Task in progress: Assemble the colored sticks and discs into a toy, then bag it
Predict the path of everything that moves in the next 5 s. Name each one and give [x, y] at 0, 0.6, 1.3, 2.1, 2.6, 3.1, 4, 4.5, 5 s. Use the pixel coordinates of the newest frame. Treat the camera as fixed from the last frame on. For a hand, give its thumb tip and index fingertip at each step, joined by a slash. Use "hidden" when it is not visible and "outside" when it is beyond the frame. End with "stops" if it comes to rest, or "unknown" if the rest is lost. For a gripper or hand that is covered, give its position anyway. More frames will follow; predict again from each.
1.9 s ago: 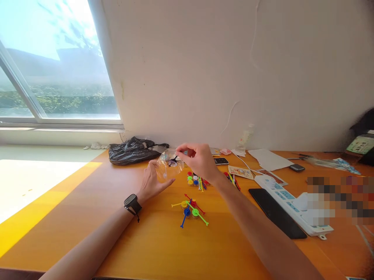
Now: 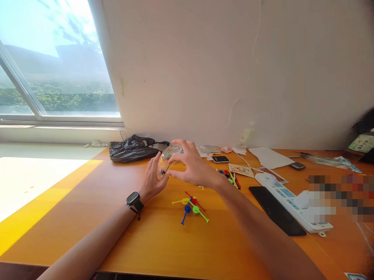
clear plastic bag: [165, 162] [161, 161] [163, 162] [171, 169] [172, 173] [173, 174] [172, 175] [172, 172] [180, 178]
black stick-and-disc toy: [162, 172] [159, 169] [160, 170] [166, 176] [167, 179] [168, 179] [168, 179] [166, 177] hidden
yellow stick-and-disc toy: [185, 201] [185, 201] [187, 173] [179, 164] [177, 168] [177, 171] [174, 174] [171, 175] hidden
left hand: [166, 172]/[161, 153] [160, 171]/[157, 152] [163, 172]/[159, 153] [169, 177]/[167, 157] [171, 178]/[169, 159] [172, 179]/[170, 160] [172, 179]/[170, 160] [171, 176]/[167, 158] [172, 180]/[170, 162]
right hand: [168, 173]/[169, 169] [177, 183]/[179, 184] [182, 172]/[181, 175] [184, 160]/[179, 162] [185, 166]/[187, 171] [183, 163]/[187, 173] [186, 170]/[189, 181] [182, 158]/[184, 167] [202, 219]/[208, 218]

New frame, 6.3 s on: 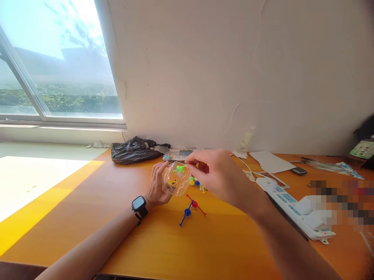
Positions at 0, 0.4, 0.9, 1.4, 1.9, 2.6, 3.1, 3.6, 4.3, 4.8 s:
green stick-and-disc toy: [181, 169] [178, 173] [173, 178] [185, 179] [173, 178] [173, 180] [172, 181] [172, 182] [176, 182] [175, 182]
red stick-and-disc toy: [195, 205] [195, 205] [195, 205] [195, 205] [195, 205] [195, 205] [196, 204] [198, 188] [178, 172] [173, 176]
left hand: [173, 184]/[168, 163] [173, 183]/[168, 163] [172, 182]/[167, 163] [183, 190]/[171, 161] [179, 190]/[170, 160] [175, 190]/[171, 176] [176, 189]/[171, 177] [177, 189]/[171, 177] [180, 192]/[176, 176] [180, 192]/[175, 177]
right hand: [191, 164]/[190, 173] [186, 169]/[187, 173] [185, 168]/[187, 163] [181, 167]/[175, 165] [182, 161]/[178, 156] [189, 167]/[192, 167] [205, 218]/[205, 210] [210, 190]/[212, 191] [188, 167]/[189, 174] [183, 167]/[184, 174]

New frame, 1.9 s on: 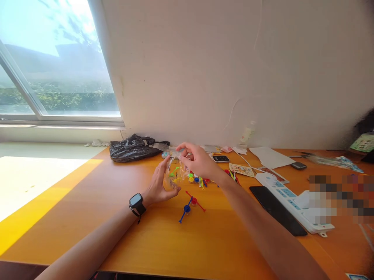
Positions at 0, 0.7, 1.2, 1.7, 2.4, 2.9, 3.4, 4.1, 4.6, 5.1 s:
red stick-and-disc toy: [194, 201] [194, 201] [195, 201] [197, 185] [177, 169] [171, 172] [168, 172] [169, 174] [170, 173] [171, 177]
blue stick-and-disc toy: [187, 208] [187, 208] [187, 208] [187, 208] [187, 208] [187, 208] [186, 210] [180, 172] [185, 164] [173, 176]
left hand: [179, 187]/[169, 157] [175, 187]/[170, 173] [176, 186]/[170, 174] [177, 186]/[171, 174] [180, 189]/[175, 173] stops
right hand: [181, 157]/[177, 153] [188, 164]/[191, 164] [205, 214]/[205, 206] [209, 186]/[212, 187] [187, 163]/[189, 171] [182, 163]/[183, 171] [187, 222]/[193, 215] [190, 179]/[196, 184] [194, 161]/[198, 169] [179, 173]/[177, 179]

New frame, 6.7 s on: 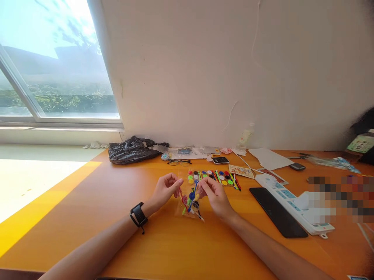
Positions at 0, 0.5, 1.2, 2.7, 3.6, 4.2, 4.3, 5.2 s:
clear plastic bag: [189, 201] [196, 198] [187, 207] [190, 204] [191, 214] [189, 209] [189, 209] [187, 214]
black stick-and-disc toy: [195, 205] [203, 203] [194, 212] [196, 209] [198, 217] [196, 213] [197, 213] [196, 219]
green stick-and-disc toy: [189, 203] [197, 200] [184, 210] [189, 208] [188, 216] stops
red stick-and-disc toy: [185, 200] [193, 196] [182, 205] [184, 205] [184, 211] [183, 207] [184, 207] [182, 210]
blue stick-and-disc toy: [192, 195] [202, 194] [191, 201] [192, 200] [193, 206] [191, 202] [192, 203] [192, 206]
left hand: [185, 180]/[179, 187] [192, 196]/[185, 201] [185, 183]/[182, 186] [184, 181]/[182, 182] [190, 191]/[182, 199] [188, 188]/[181, 197] [187, 189]/[181, 198] [190, 192]/[185, 197]
right hand: [200, 180]/[200, 189] [201, 178]/[201, 182] [198, 185]/[197, 190] [199, 185]/[196, 179] [195, 192]/[198, 195] [198, 190]/[199, 191] [198, 190]/[200, 192] [198, 186]/[197, 188]

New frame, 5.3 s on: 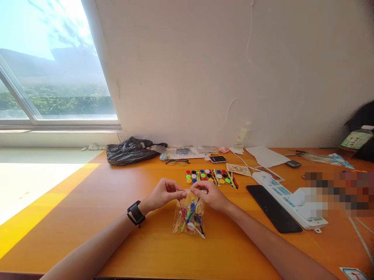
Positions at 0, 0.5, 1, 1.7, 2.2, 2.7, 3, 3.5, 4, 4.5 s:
clear plastic bag: [189, 215] [187, 218] [186, 209] [188, 210] [189, 212] [186, 213] [189, 213] [188, 213] [182, 214] [175, 201]
black stick-and-disc toy: [198, 219] [195, 222] [194, 213] [195, 213] [198, 214] [195, 216] [197, 219] [196, 217] [191, 219] [182, 204]
yellow stick-and-disc toy: [199, 208] [197, 212] [197, 208] [196, 203] [197, 204] [196, 207] [197, 209] [196, 208] [191, 209] [182, 195]
green stick-and-disc toy: [188, 217] [185, 219] [183, 213] [185, 213] [186, 216] [184, 214] [186, 215] [185, 214] [183, 215] [174, 202]
red stick-and-disc toy: [183, 212] [181, 213] [180, 207] [181, 208] [182, 209] [180, 211] [182, 213] [181, 211] [177, 213] [169, 201]
blue stick-and-disc toy: [193, 207] [190, 208] [189, 202] [190, 202] [191, 202] [189, 205] [191, 206] [190, 205] [186, 205] [177, 194]
left hand: [189, 194]/[183, 199] [188, 192]/[183, 199] [183, 188]/[182, 190] [185, 191]/[181, 194] [182, 190]/[181, 193] [185, 194]/[181, 196] [186, 196]/[183, 199] [187, 193]/[188, 192] [181, 195]/[178, 199] [173, 186]/[170, 190]
right hand: [190, 190]/[192, 194] [190, 194]/[196, 198] [195, 189]/[196, 190] [190, 192]/[187, 193] [196, 190]/[190, 189] [190, 191]/[192, 197] [190, 185]/[192, 197] [189, 193]/[192, 198] [190, 193]/[188, 195] [169, 160]/[164, 161]

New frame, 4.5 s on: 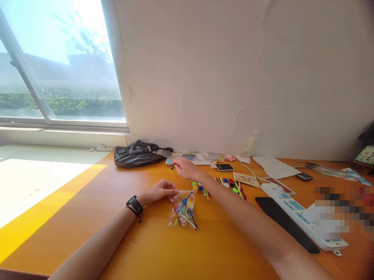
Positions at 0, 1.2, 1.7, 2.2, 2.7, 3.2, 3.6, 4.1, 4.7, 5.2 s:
clear plastic bag: [183, 209] [158, 145] hidden hidden hidden hidden hidden hidden hidden hidden
empty clear plastic bag: hidden [210, 175] [205, 188] [200, 206] [204, 211] [202, 220] [198, 215] [198, 227] [188, 205] [169, 182]
left hand: [181, 192]/[177, 197] [155, 140]/[156, 142] [180, 162]/[182, 167] [187, 183]/[181, 199] [189, 201]/[189, 192] [194, 207]/[195, 206] [191, 204]/[195, 204] [199, 214]/[200, 214] [183, 187]/[177, 192] [159, 180]/[167, 178]
right hand: [176, 166]/[171, 167] [222, 174]/[221, 171] [218, 186]/[216, 182] [210, 199]/[206, 193] [211, 197]/[208, 195] [206, 205]/[204, 201] [212, 222]/[201, 193] [214, 254]/[197, 202] [211, 205]/[207, 187] [213, 196]/[209, 193]

